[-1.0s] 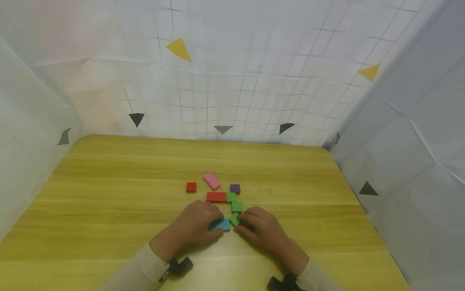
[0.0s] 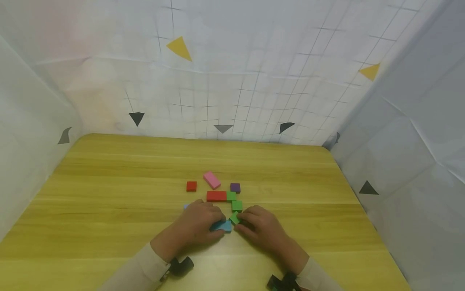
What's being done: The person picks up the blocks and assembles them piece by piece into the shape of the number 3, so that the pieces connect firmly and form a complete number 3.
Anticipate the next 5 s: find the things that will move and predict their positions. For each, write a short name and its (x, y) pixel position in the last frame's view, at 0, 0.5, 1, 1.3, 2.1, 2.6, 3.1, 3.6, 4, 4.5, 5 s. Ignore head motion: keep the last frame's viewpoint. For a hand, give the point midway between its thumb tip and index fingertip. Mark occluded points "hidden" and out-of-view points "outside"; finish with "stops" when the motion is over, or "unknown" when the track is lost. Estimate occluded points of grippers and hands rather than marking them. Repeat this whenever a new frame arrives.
left hand: (229, 227) (230, 228) (230, 228) (231, 227) (218, 230) (211, 237) (207, 236) (207, 234) (208, 231) stops

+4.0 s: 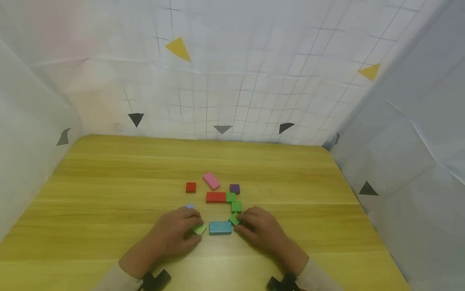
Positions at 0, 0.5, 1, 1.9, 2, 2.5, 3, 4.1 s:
left hand: (207, 232) (207, 231) (208, 231) (209, 229) (209, 228) (209, 228) (208, 223) (197, 212)
right hand: (241, 224) (241, 224) (241, 224) (240, 224) (240, 224) (241, 224) (240, 222) (232, 231)

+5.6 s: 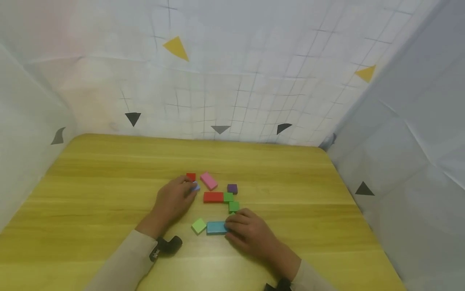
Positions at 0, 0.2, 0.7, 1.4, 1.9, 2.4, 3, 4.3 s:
light blue square block: (195, 188) (198, 185) (203, 181) (207, 178) stops
pink rectangular block: (209, 181) (209, 181) (211, 180) (216, 178) stops
left hand: (202, 189) (204, 187) (208, 183) (211, 180) (211, 179) (211, 188) (211, 198) (212, 198)
right hand: (230, 231) (230, 231) (230, 231) (230, 232) (231, 232) (231, 232) (230, 232) (242, 200)

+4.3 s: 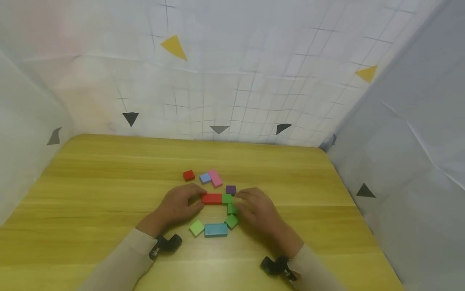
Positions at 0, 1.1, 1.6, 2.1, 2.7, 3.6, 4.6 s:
right hand: (241, 201) (225, 174) (220, 174) (211, 178) (209, 179) (207, 178) (210, 176)

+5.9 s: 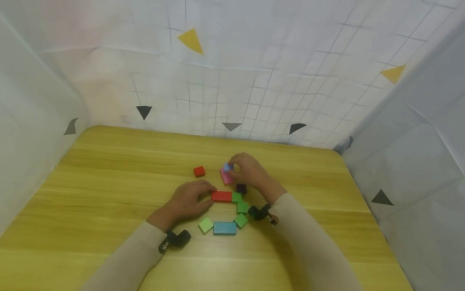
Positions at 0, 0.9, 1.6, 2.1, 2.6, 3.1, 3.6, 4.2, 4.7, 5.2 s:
light blue square block: (228, 167) (236, 169) (235, 172) (236, 173) (238, 174) stops
right hand: (233, 170) (239, 172) (243, 173) (244, 175) (244, 176) (245, 175) (244, 174) (245, 176) stops

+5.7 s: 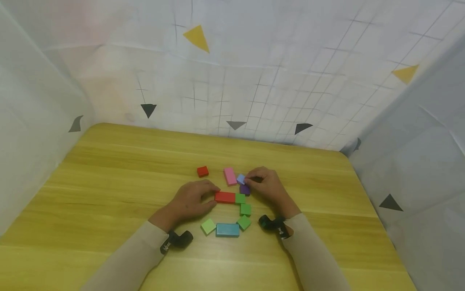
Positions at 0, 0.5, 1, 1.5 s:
right hand: (249, 180) (251, 183) (253, 180) (245, 172)

